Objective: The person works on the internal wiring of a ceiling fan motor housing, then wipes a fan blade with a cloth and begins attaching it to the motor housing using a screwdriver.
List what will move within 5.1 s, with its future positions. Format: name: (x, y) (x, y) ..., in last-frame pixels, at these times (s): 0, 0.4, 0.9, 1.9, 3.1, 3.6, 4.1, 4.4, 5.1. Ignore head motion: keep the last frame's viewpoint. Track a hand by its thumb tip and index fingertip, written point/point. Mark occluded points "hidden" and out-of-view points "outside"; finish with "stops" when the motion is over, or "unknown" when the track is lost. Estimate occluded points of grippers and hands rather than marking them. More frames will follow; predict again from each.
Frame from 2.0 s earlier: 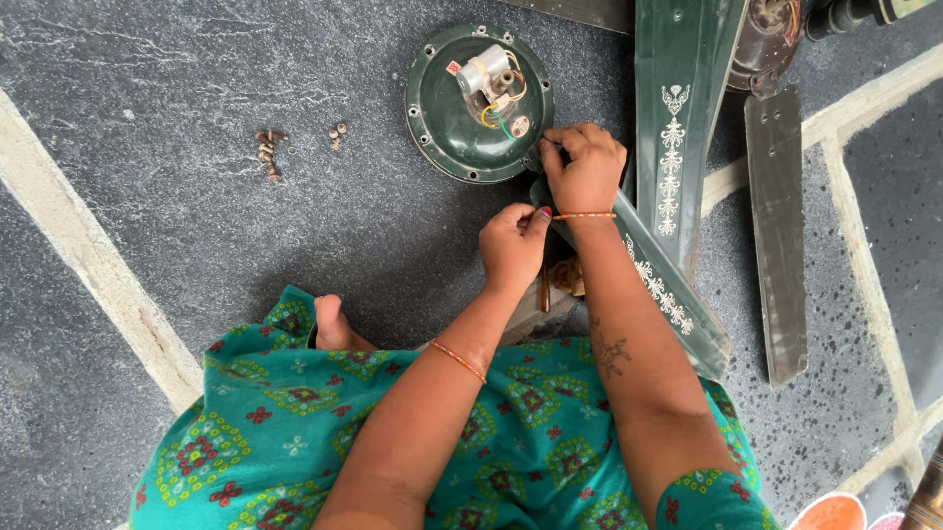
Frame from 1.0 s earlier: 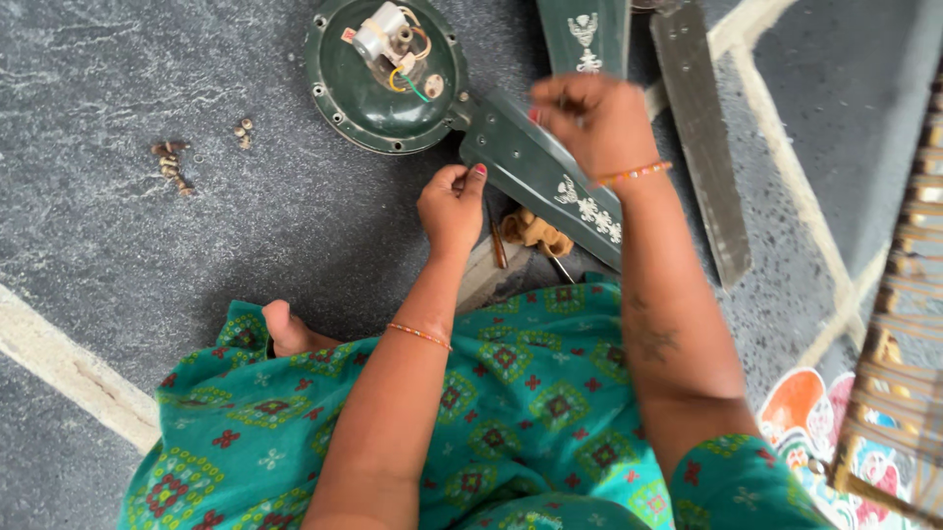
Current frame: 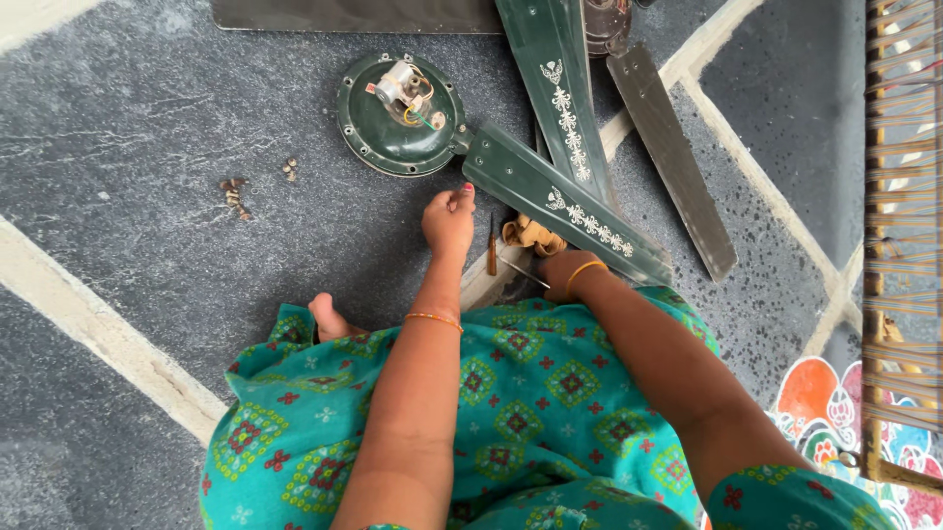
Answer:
screwdriver with amber handle: (539, 281) (519, 258) (529, 291) (544, 243) (554, 54) (526, 24) (551, 19) (560, 20) (544, 24)
left hand: (470, 185)/(468, 198) (469, 182)/(470, 193) (465, 198)/(467, 198) (362, 240)/(373, 237) (418, 188)/(377, 139) (424, 196)/(384, 140) (420, 202)/(385, 146) stops
right hand: (549, 294)/(549, 284) (531, 269)/(526, 259) (530, 281)/(530, 258) (577, 169)/(601, 124) (581, 46)/(629, 16) (565, 16)/outside (569, 34)/outside (569, 40)/outside (557, 43)/outside

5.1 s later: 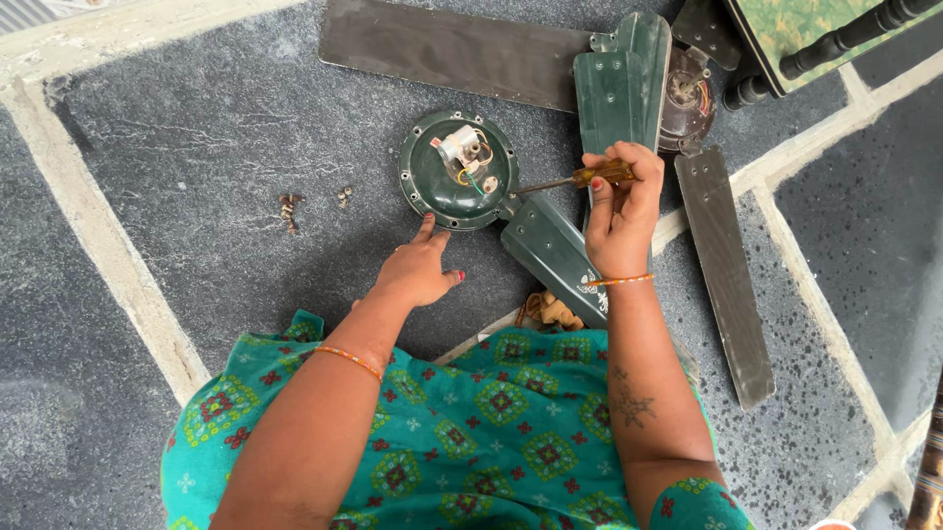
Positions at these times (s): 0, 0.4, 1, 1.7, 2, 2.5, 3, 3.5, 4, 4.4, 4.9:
screwdriver with amber handle: (579, 178) (576, 179) (564, 176) (561, 174) (559, 177) (554, 175) (553, 174) stops
right hand: (603, 176)/(617, 146) (595, 175)/(611, 145) (590, 171)/(614, 135) (581, 165)/(618, 154) (580, 168)/(609, 163) (581, 173)/(602, 159) (579, 173)/(599, 169) (583, 166)/(601, 159) (579, 157)/(595, 147) (581, 160)/(594, 143) (572, 158)/(595, 153)

